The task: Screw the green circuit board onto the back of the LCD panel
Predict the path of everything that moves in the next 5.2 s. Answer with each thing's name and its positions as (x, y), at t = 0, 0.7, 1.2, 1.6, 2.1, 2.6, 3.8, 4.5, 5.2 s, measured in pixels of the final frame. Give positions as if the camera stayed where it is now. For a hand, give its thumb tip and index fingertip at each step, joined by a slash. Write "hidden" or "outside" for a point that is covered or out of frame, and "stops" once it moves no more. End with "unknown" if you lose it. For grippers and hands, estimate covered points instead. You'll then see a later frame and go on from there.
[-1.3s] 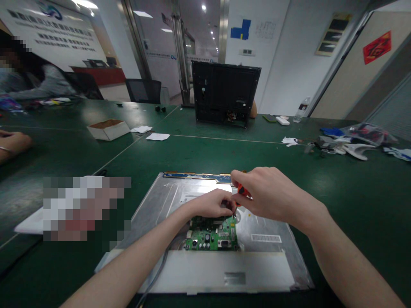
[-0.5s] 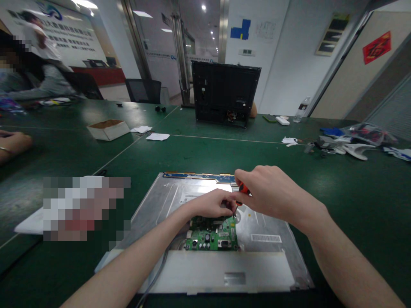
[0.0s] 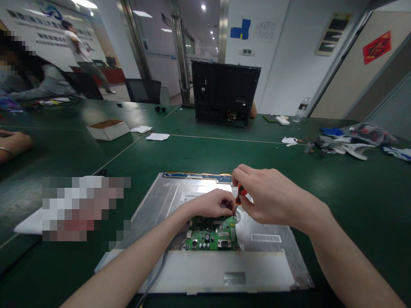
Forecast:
right hand: (245, 196)/(242, 192) (237, 194)/(239, 193) (240, 199)/(239, 193) (238, 196)/(236, 190) (235, 193)/(240, 190) (239, 194)/(237, 189) stops

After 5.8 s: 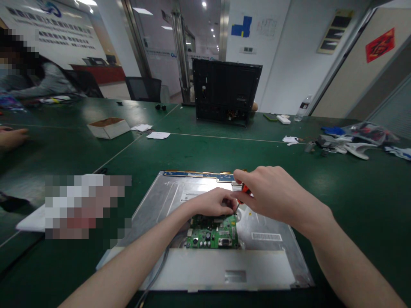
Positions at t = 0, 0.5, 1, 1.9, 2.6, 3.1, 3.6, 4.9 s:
right hand: (236, 191)/(242, 188) (237, 189)/(243, 189) (237, 195)/(238, 191) (234, 193)/(242, 195) (240, 196)/(238, 193) (236, 193)/(240, 193) (239, 197)/(236, 193) (243, 195)/(239, 188)

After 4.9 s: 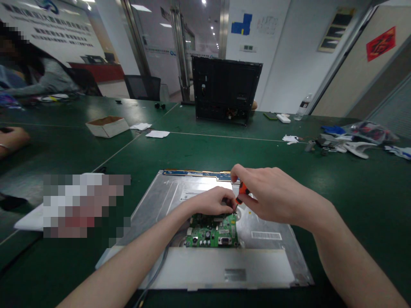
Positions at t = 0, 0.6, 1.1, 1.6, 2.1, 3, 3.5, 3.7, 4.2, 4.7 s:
right hand: (243, 194)/(239, 187) (233, 192)/(240, 187) (237, 190)/(241, 187) (242, 199)/(238, 193) (234, 190)/(243, 189) (232, 194)/(239, 191) (240, 195)/(237, 192) (238, 196)/(237, 193) stops

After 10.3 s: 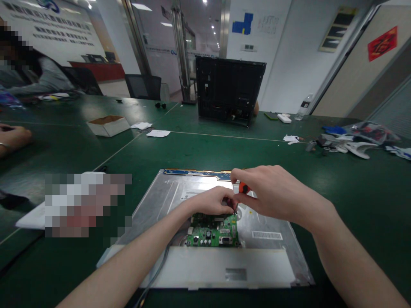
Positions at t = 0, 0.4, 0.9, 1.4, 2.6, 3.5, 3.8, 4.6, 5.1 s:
right hand: (238, 193)/(238, 191) (238, 186)/(245, 190) (239, 196)/(237, 190) (238, 191)/(238, 186) (244, 193)/(241, 188) (236, 187)/(245, 184) (240, 191)/(241, 186) (242, 194)/(240, 190) (240, 192)/(239, 189)

